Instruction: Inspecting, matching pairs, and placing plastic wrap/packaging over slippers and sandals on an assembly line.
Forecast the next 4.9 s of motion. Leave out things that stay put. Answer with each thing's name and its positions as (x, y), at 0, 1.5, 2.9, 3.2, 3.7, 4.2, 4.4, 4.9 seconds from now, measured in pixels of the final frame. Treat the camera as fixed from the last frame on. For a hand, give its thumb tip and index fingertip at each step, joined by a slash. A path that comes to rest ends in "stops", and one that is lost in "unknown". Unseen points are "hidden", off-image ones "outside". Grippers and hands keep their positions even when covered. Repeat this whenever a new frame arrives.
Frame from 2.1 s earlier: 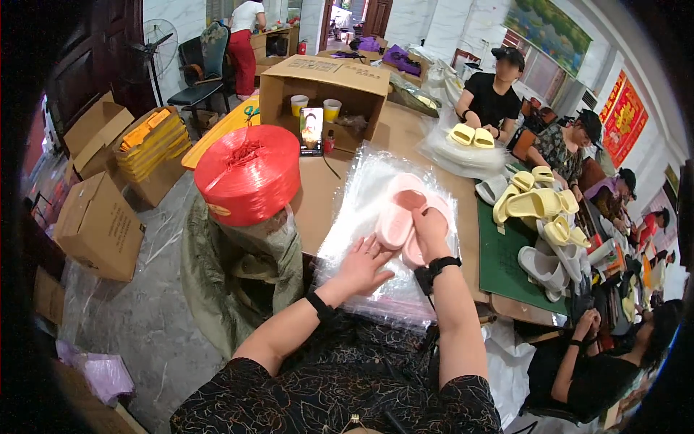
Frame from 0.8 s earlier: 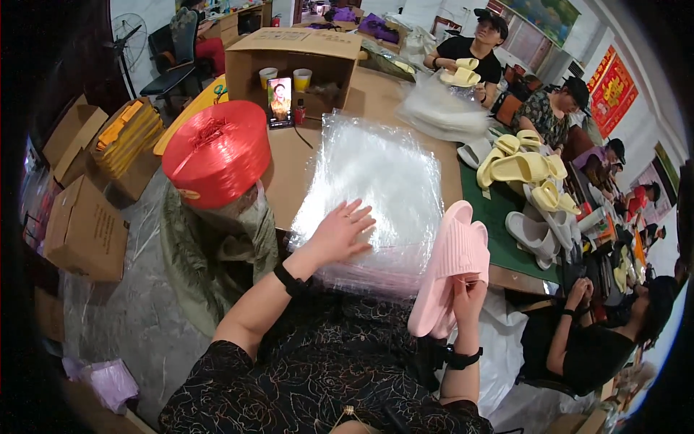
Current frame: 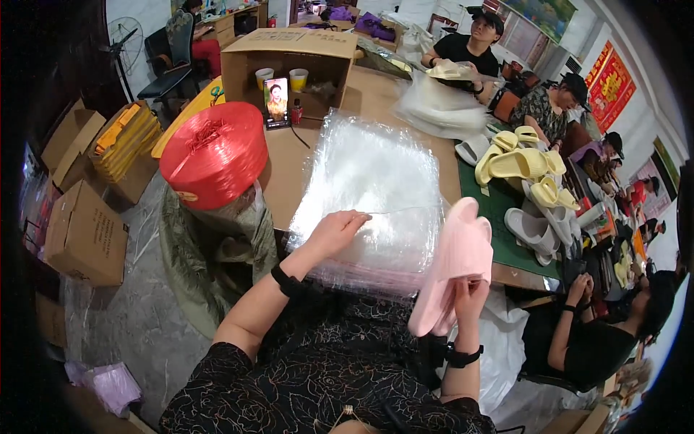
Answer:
pair of pink slippers: (454, 264) (379, 178) (376, 189) (374, 200) (384, 211) (387, 187) (332, 190) (215, 280)
clear plastic bag: (371, 193) (437, 194) (395, 202) (389, 203) (391, 217) (396, 195) (312, 206) (209, 286)
left hand: (364, 218)/(368, 219) (350, 250)/(377, 239) (306, 226)/(308, 223) (313, 220)/(310, 228) (345, 223)/(346, 224) (354, 243)/(355, 224) (291, 253)/(288, 229) (195, 293)/(199, 288)
right hand: (460, 272)/(461, 267) (376, 174)/(387, 175) (444, 235)/(440, 232) (431, 237)/(433, 240) (405, 240)/(404, 236) (380, 242)/(398, 222) (372, 269)/(382, 239) (404, 251)/(405, 241)

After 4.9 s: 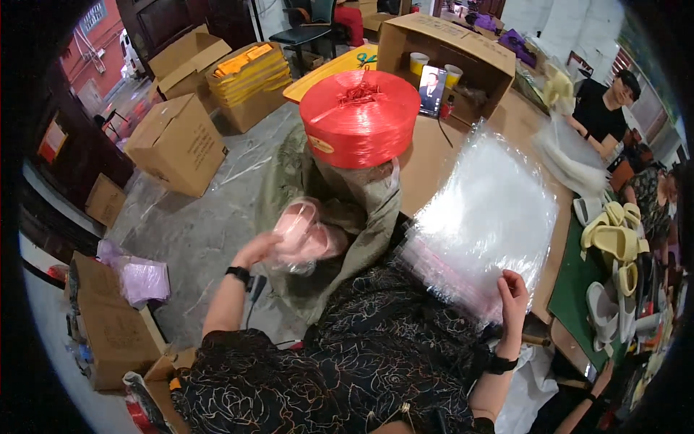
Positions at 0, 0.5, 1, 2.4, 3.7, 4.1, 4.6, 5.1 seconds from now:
pair of pink slippers: (306, 233) (350, 207) hidden hidden hidden hidden hidden hidden
clear plastic bag: (304, 239) (350, 210) hidden hidden hidden hidden hidden hidden
pair of black slippers: (649, 275) (649, 275) (649, 275) (649, 275) (649, 275) (630, 273) (648, 246) (646, 171)
pair of light gray slippers: (627, 304) (627, 304) (627, 304) (627, 304) (592, 248) stops
pair of light gray slippers: (602, 315) (602, 315) (602, 315) (600, 311) (563, 243) stops
left hand: (280, 238)/(285, 235) (351, 208)/(350, 195) (330, 206)/(331, 211) (466, 246)/(478, 227) (460, 251)/(471, 230) (462, 251)/(474, 231) (469, 249)/(479, 229) (473, 251)/(482, 229)
right hand: (499, 280)/(503, 271) (500, 284)/(503, 278) (497, 285)/(501, 277) (605, 333)/(603, 341) (583, 285)/(590, 283) (608, 296)/(622, 290) (639, 273)/(649, 267) (643, 201)/(655, 185)

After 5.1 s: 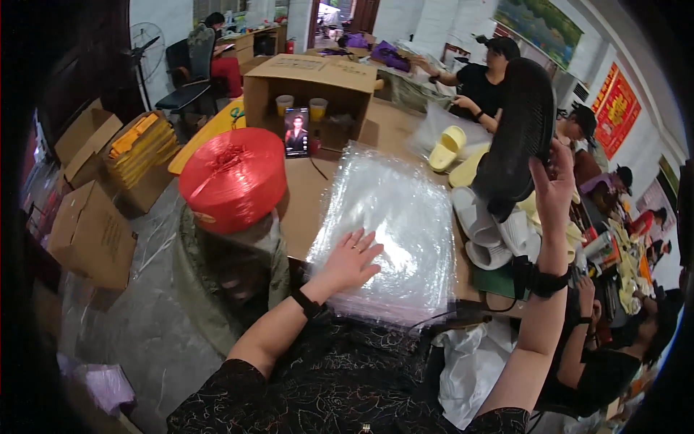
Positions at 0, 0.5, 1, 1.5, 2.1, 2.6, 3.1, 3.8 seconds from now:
pair of black slippers: (517, 136) (426, 133) (387, 197) (367, 223) (357, 218) (365, 212) (366, 221) (402, 237)
right hand: (533, 160)/(543, 139) (473, 161)/(473, 129) (458, 188)/(449, 165) (416, 237)/(407, 227) (332, 219)/(372, 206) (378, 202)/(389, 204) (368, 212)/(394, 214) (409, 226)/(424, 230)

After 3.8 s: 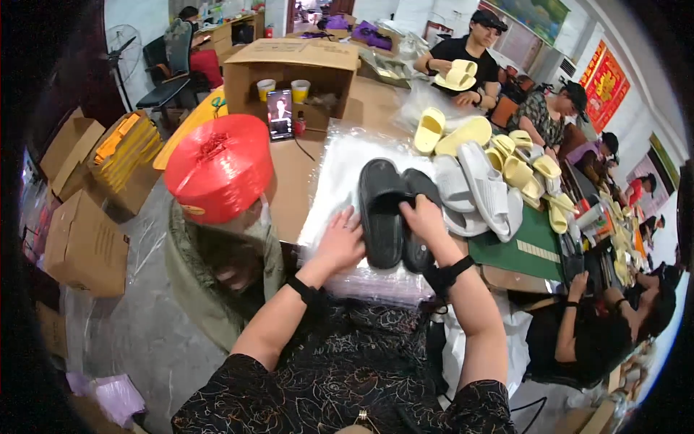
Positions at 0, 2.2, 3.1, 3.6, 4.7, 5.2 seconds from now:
pair of black slippers: (397, 214) (404, 279) (384, 209) (383, 194) (379, 210) (393, 211)
clear plastic bag: (367, 215) (390, 205) (409, 210) (410, 212) (389, 217) (400, 217)
left hand: (367, 244)/(366, 225) (370, 218)/(376, 213) (400, 264)/(418, 246) (376, 266)/(393, 254) (319, 241)/(320, 243) (335, 237)/(339, 230)
right hand: (402, 203)/(418, 206) (428, 297)/(435, 280) (387, 224)/(394, 223) (378, 194)/(389, 190) (436, 262)/(433, 261) (462, 244)/(462, 242)

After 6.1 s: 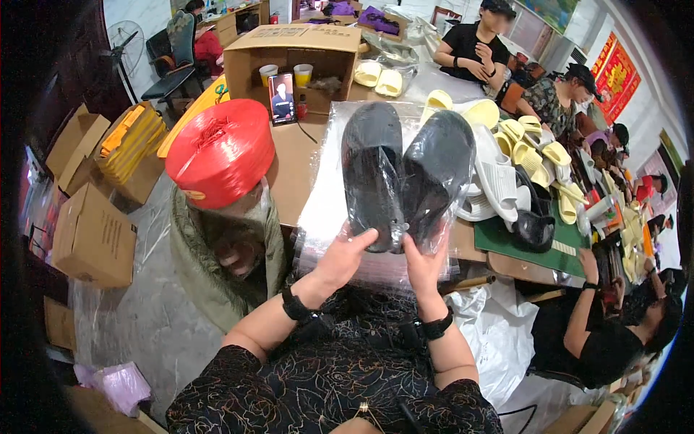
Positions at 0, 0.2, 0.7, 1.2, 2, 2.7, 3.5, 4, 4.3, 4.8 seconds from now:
pair of black slippers: (403, 176) (383, 182) (250, 286) (226, 263) hidden hidden hidden hidden hidden hidden
clear plastic bag: (399, 187) (381, 190) (251, 281) (223, 264) hidden hidden hidden hidden hidden hidden
pair of light gray slippers: (499, 179) (499, 179) (499, 179) (499, 179) (499, 179) (499, 179) (504, 139) (438, 109) (388, 175) (378, 181)
left hand: (373, 231)/(375, 213) (361, 240)/(358, 217) (214, 314)/(223, 311) (196, 255)/(200, 257) (229, 242)/(227, 239) (373, 213)/(374, 194) stops
right hand: (404, 237)/(436, 216) (388, 252)/(414, 219) (400, 257)/(418, 223) (398, 257)/(416, 222) (390, 255)/(410, 223) (390, 253)/(413, 224) (501, 162)/(506, 148) (481, 160)/(478, 140) (453, 195)/(447, 190) (366, 172)/(402, 166)

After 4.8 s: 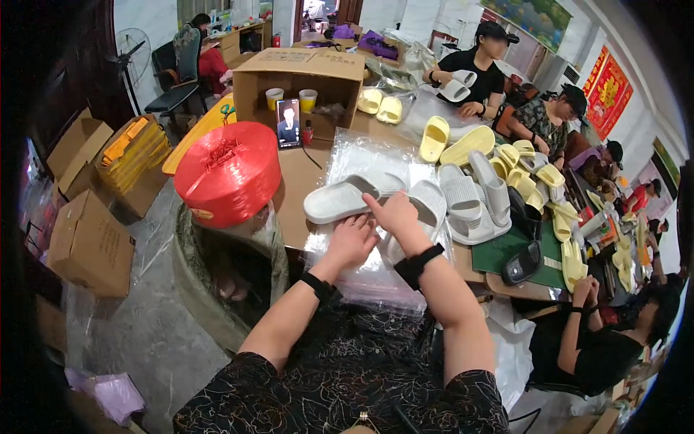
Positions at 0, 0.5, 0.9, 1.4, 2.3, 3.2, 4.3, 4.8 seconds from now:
pair of light gray slippers: (380, 206) (402, 206) (395, 210) (404, 208) (469, 278) (403, 284) (387, 208) (387, 208)
left hand: (377, 238)/(376, 221) (375, 240)/(372, 218) (372, 241)/(371, 216) (373, 246)/(373, 219) (368, 252)/(372, 245) (406, 260)/(418, 247) (335, 251)/(340, 221) (302, 250)/(312, 229)
right hand: (369, 198)/(403, 192) (413, 186)/(419, 181) (391, 211)/(414, 208) (410, 201)/(421, 203) (483, 282)/(486, 279) (413, 272)/(422, 274) (393, 247)/(417, 219) (445, 290)/(443, 268)

